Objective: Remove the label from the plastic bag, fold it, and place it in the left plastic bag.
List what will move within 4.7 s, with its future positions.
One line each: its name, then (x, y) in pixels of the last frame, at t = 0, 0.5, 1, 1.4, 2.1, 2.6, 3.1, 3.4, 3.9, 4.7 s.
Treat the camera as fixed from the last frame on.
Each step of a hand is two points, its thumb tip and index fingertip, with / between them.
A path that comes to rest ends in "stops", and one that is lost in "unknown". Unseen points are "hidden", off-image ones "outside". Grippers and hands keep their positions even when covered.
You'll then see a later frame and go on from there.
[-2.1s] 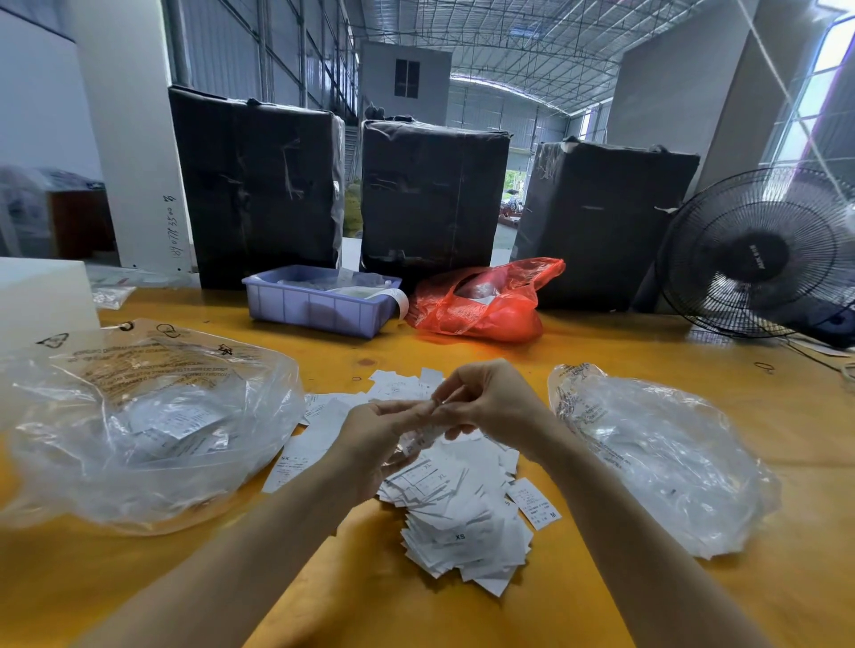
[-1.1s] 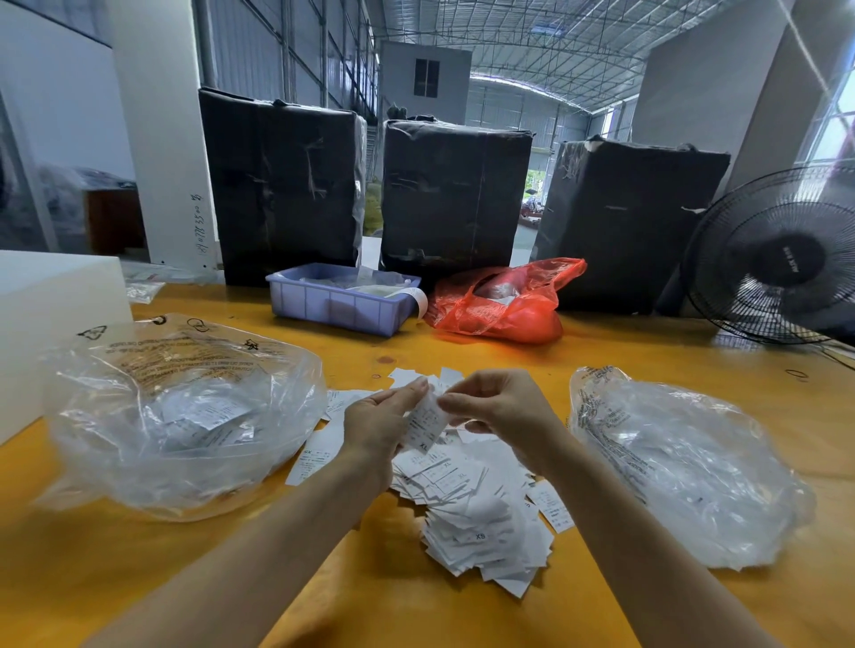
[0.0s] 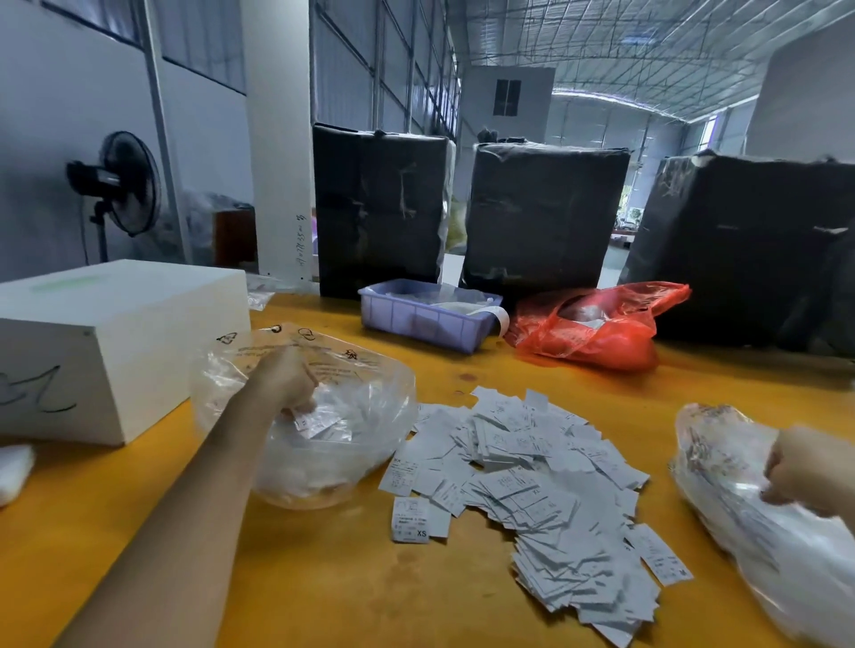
small clear plastic pouch: hidden hidden hidden (565, 418) (531, 442) (528, 437) (492, 441) (492, 441) (516, 459) (531, 470)
white printed paper label: hidden hidden hidden hidden hidden hidden hidden hidden (580, 484) (561, 421)
left hand: (309, 408)/(314, 392) (453, 361)/(454, 354) (524, 457)/(533, 460) (539, 388)/(565, 430) (533, 426)/(531, 432) (527, 415)/(524, 416) (498, 404)/(490, 404) (505, 417)/(494, 414) (521, 446)/(517, 442) (538, 464)/(539, 455)
right hand: (756, 493)/(778, 496) (755, 510)/(767, 509) (819, 497)/(806, 495) (569, 404)/(557, 416) (532, 437)/(533, 439) (541, 431)/(539, 430) (498, 468)/(527, 467) (522, 486)/(528, 459) (580, 485)/(567, 478) (547, 431)/(547, 424)

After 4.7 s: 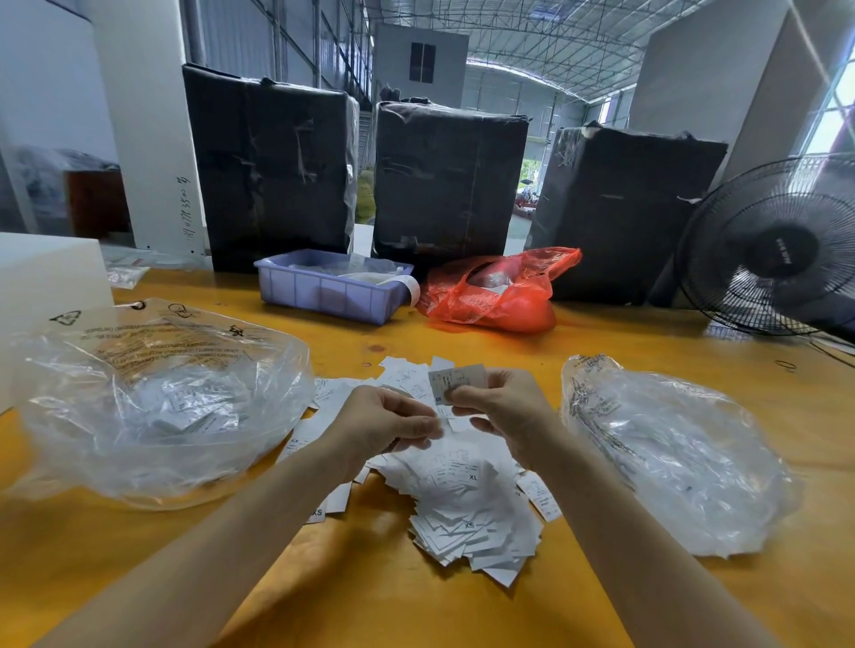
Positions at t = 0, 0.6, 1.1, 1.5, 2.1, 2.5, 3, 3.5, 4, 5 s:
small clear plastic pouch: (430, 434) (425, 433) (422, 427) (430, 412) (413, 423) (401, 422) (412, 410) (258, 363) hidden hidden
white printed paper label: (457, 383) (454, 392) (452, 408) (439, 400) (414, 423) (401, 425) (412, 416) (258, 366) hidden hidden
left hand: (437, 427)/(438, 418) (434, 420)/(429, 412) (427, 417)/(426, 410) (428, 405)/(425, 399) (421, 384)/(424, 396) (408, 370)/(415, 387) (413, 358)/(425, 378) (264, 351)/(267, 340) (223, 328)/(218, 319) (431, 433)/(436, 423)
right hand: (445, 394)/(444, 387) (443, 404)/(440, 400) (439, 431)/(440, 419) (447, 391)/(442, 382) (422, 416)/(420, 384) (406, 407)/(411, 391) (425, 398)/(439, 382) (463, 373)/(464, 364) (590, 408)/(587, 416) (658, 436)/(655, 432)

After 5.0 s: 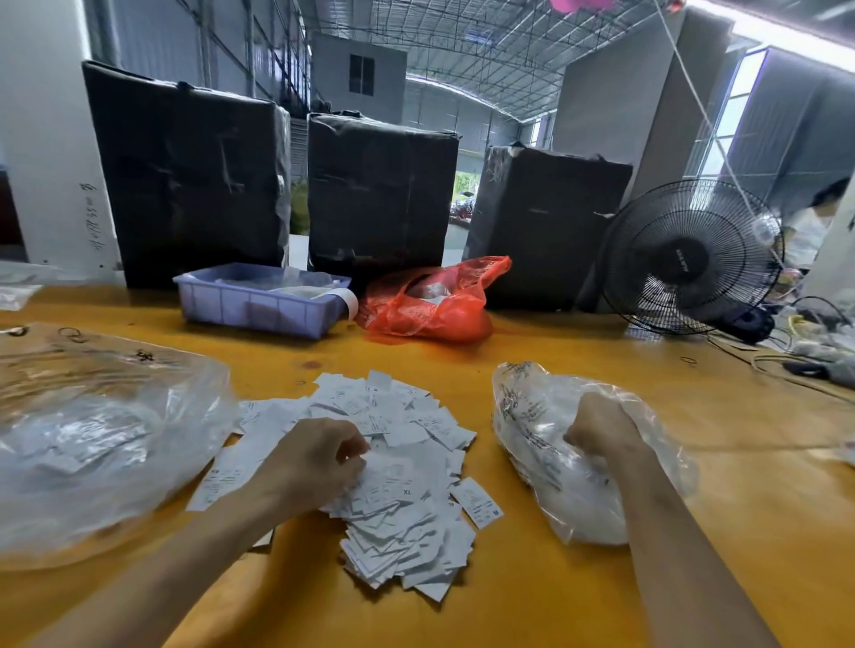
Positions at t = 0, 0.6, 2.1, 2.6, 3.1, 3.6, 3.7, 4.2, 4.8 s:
small clear plastic pouch: hidden (429, 378) (351, 437) (364, 434) (342, 430) (358, 438) (363, 438) (358, 434) (358, 430)
white printed paper label: hidden hidden hidden hidden hidden (415, 473) (413, 457) (393, 393) (394, 405)
left hand: (365, 450)/(370, 439) (380, 379)/(392, 409) (362, 422)/(345, 411) (380, 435)/(358, 413) (345, 395)/(346, 410) (358, 411)/(360, 419) (361, 409)/(364, 421) (362, 410)/(367, 420) (355, 405)/(361, 412)
right hand: (582, 434)/(578, 431) (435, 362)/(431, 358) (586, 453)/(600, 438) (373, 403)/(374, 379) (377, 452)/(386, 437) (389, 472)/(410, 461) (392, 448)/(414, 445) (391, 393)/(405, 390) (390, 403)/(402, 398)

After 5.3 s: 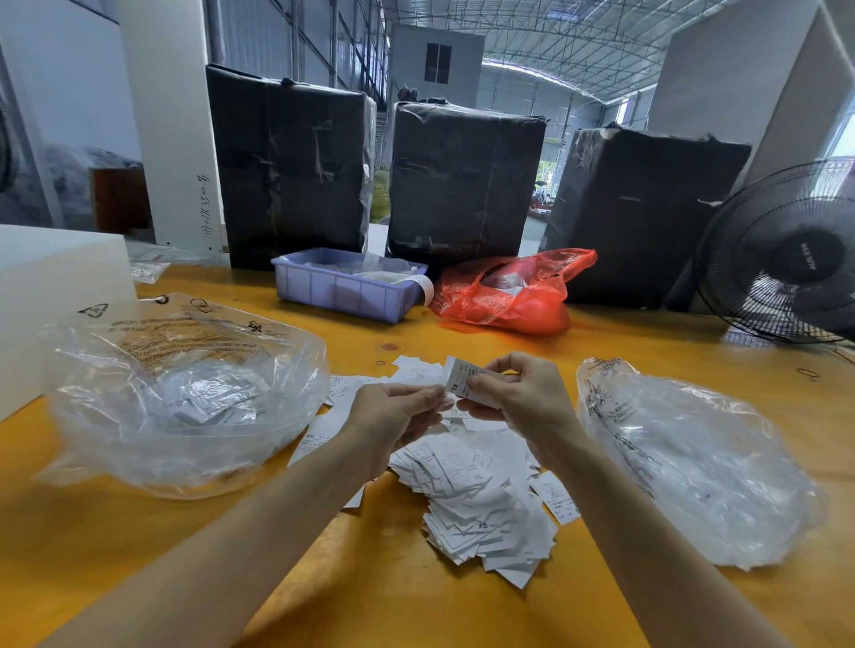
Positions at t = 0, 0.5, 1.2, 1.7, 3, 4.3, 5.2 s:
white printed paper label: (469, 381) (466, 379) (461, 408) (457, 401) (441, 421) hidden hidden
left hand: (446, 387)/(447, 390) (445, 383)/(446, 388) (447, 390)/(446, 392) (449, 378)/(450, 399) (448, 375)/(444, 401) (431, 390)/(429, 388) (477, 379)/(488, 400)
right hand: (469, 380)/(480, 379) (470, 377)/(481, 377) (449, 410)/(463, 407) (469, 385)/(468, 378) (457, 400)/(459, 402) (647, 469)/(665, 445) (477, 369)/(457, 370)

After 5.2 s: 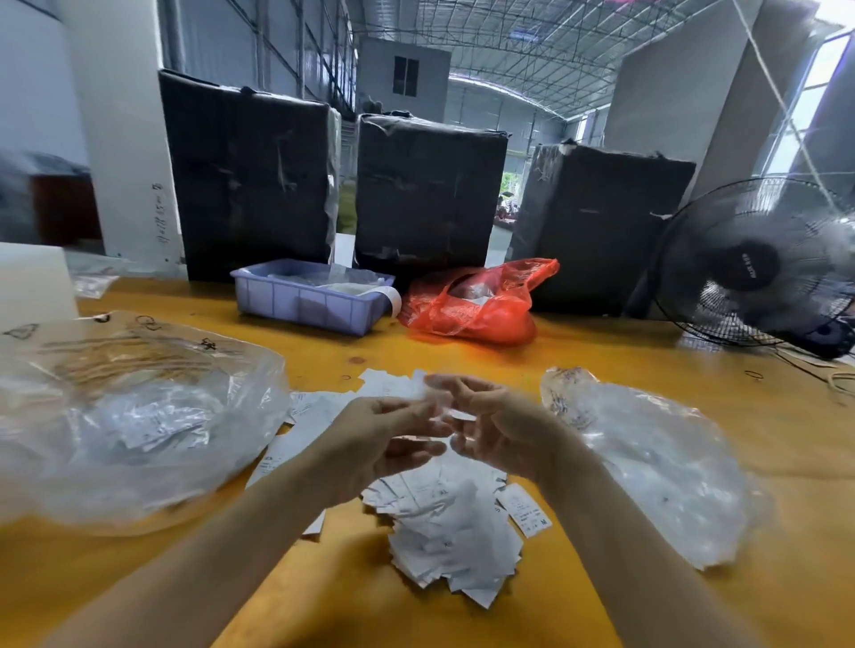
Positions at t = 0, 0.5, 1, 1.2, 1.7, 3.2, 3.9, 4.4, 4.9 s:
small clear plastic pouch: (437, 405) (431, 408) (408, 430) (389, 426) (388, 426) (392, 435) (396, 435) (398, 428) (408, 424)
white printed paper label: hidden hidden hidden hidden hidden (432, 390) (438, 381) (428, 407) (410, 421)
left hand: (439, 394)/(451, 414) (427, 414)/(435, 411) (416, 429)/(405, 427) (403, 392)/(400, 399) (401, 400)/(401, 411) (411, 406)/(411, 410) (418, 410)/(417, 415) (405, 395)/(408, 404) (411, 390)/(410, 411)
right hand: (440, 383)/(419, 385) (432, 391)/(406, 389) (406, 421)/(410, 426) (408, 416)/(414, 431) (422, 472)/(433, 454) (435, 395)/(445, 392) (439, 384)/(448, 383) (429, 414)/(437, 408) (415, 420)/(424, 401)

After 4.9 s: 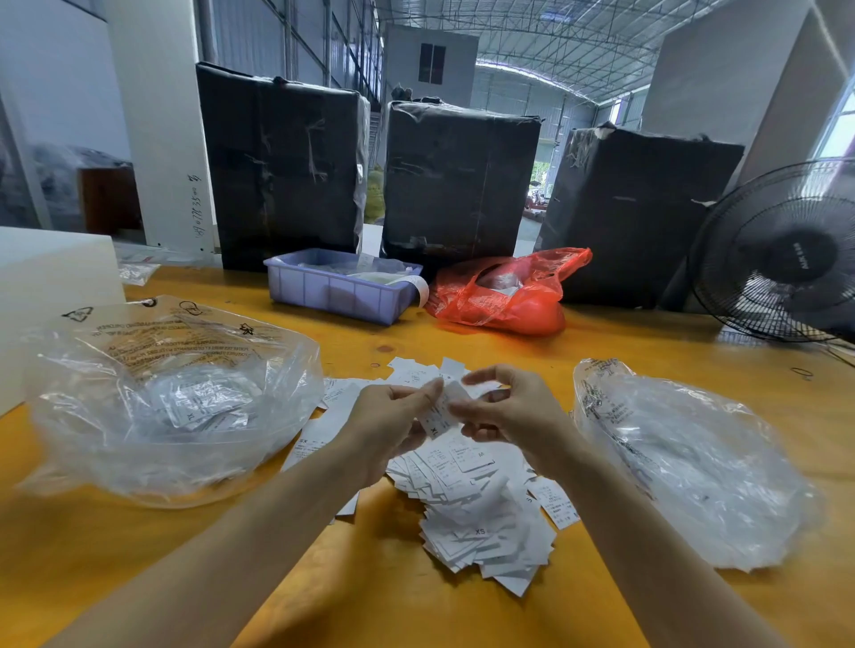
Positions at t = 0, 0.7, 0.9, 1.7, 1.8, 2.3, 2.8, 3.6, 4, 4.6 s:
small clear plastic pouch: (440, 412) (431, 418) (442, 422) (208, 408) (202, 406) hidden hidden hidden hidden hidden
white printed paper label: (442, 409) (431, 419) (442, 425) (208, 411) (200, 410) hidden hidden hidden hidden hidden
small clear plastic pouch: hidden hidden hidden hidden hidden hidden (618, 378) (472, 403) (445, 430) (426, 415)
left hand: (443, 378)/(442, 399) (436, 381)/(443, 395) (443, 398)/(441, 407) (198, 392)/(202, 387) (172, 383)/(179, 384) (366, 340)/(358, 320) (468, 411)/(469, 411) (480, 395)/(459, 422) (462, 397)/(457, 402) (442, 403)/(420, 384)
right hand: (447, 407)/(456, 389) (450, 394)/(446, 398) (457, 396)/(458, 388) (667, 438)/(678, 445) (667, 456)/(682, 445) (658, 453)/(655, 452) (614, 363)/(614, 365) (457, 435)/(450, 407) (639, 428)/(648, 429) (572, 363)/(578, 369)

